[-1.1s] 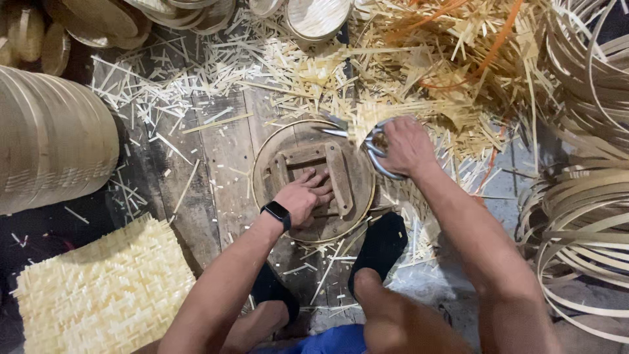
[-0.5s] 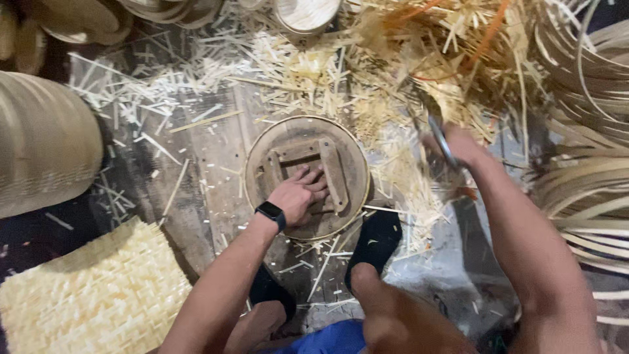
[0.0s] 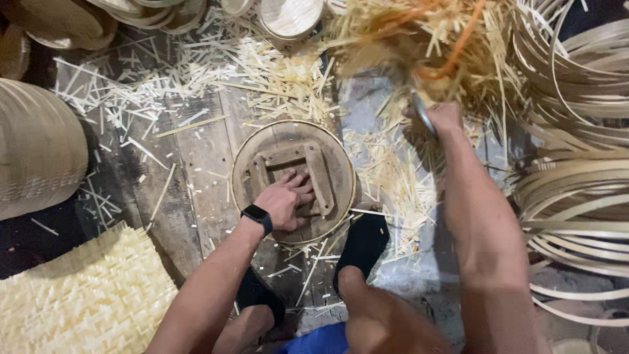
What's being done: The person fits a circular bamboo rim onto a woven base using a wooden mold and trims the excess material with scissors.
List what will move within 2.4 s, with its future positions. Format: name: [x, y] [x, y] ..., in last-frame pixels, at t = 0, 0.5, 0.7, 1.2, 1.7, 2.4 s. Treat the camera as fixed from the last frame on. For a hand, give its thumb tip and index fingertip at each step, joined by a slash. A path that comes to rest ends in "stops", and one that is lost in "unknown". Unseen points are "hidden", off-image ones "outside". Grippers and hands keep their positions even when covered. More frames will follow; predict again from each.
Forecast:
large metal scissors: [421, 110] [334, 134] [355, 106] [402, 162] [403, 170] [406, 145]
small round woven bamboo tray: [291, 15] [291, 15] [291, 15] outside [318, 19] hidden
bunch of yellow bamboo trimmings: [408, 54] [417, 35] stops
left hand: [300, 222]/[314, 193] [301, 218]/[314, 194] [305, 216]/[313, 192] [314, 24]/outside outside [265, 37]/[254, 24]
right hand: [413, 124]/[421, 126] [321, 141]/[347, 143] [338, 108]/[352, 119] [404, 191]/[417, 176] [399, 209]/[407, 204] [390, 168]/[394, 162]

